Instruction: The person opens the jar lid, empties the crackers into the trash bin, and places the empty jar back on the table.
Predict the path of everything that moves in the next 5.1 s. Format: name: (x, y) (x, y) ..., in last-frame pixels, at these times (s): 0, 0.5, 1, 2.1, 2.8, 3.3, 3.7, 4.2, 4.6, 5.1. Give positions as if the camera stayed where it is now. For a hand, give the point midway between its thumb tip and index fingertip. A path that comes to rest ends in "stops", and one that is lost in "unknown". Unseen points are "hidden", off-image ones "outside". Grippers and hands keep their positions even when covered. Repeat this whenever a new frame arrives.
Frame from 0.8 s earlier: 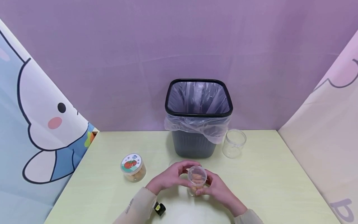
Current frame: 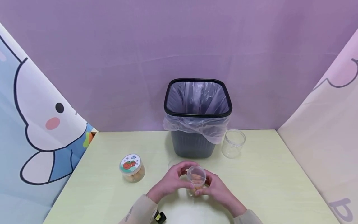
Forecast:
small clear plastic lid: (196, 175) (197, 175) (194, 172) (163, 161) stops
left hand: (196, 176) (196, 175) (193, 172) (164, 159) (160, 160) (160, 159) (161, 155) (161, 145) (160, 134) (164, 119)

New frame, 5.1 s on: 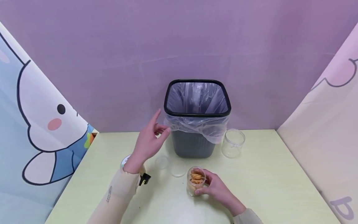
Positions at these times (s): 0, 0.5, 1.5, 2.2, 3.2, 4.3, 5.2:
small clear plastic jar: (196, 182) (195, 182) (195, 181) (205, 173) (246, 129) (241, 96) (237, 91)
stack of orange crackers: (196, 180) (196, 180) (196, 179) (205, 172) (247, 132) (246, 97) (236, 91)
left hand: (164, 119) (169, 110) (169, 103) stops
right hand: (192, 182) (192, 181) (192, 181) (201, 171) (242, 126) (238, 97) (235, 90)

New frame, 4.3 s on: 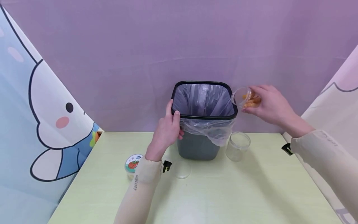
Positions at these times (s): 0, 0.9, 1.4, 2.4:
small clear plastic jar: (248, 98) (243, 93) (241, 93) (239, 88)
stack of orange crackers: (252, 100) (243, 94) (239, 93) (229, 98)
right hand: (245, 100) (242, 92) (241, 90) (235, 88)

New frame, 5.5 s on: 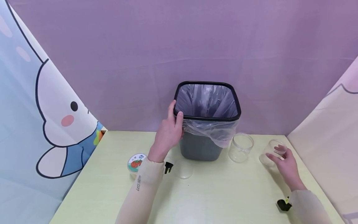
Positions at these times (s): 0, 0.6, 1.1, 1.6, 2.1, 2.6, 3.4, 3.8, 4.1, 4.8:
wide clear snack jar: (134, 175) (134, 175) (134, 175) (134, 175) (134, 175) (147, 172) (157, 178) (171, 184) (182, 188) (197, 192)
lid with tomato label: (136, 163) (136, 163) (136, 163) (136, 163) (136, 163) (140, 162) (150, 168) (165, 174) (178, 178) (195, 184)
left hand: (178, 106) (176, 106) (174, 116) (160, 138) (144, 157) (140, 163) (150, 169) (164, 177) (177, 183) (195, 188)
right hand: (273, 150) (277, 154) (282, 161) (280, 170) (263, 172) (240, 178) (223, 180) (218, 181) (212, 184) (196, 190)

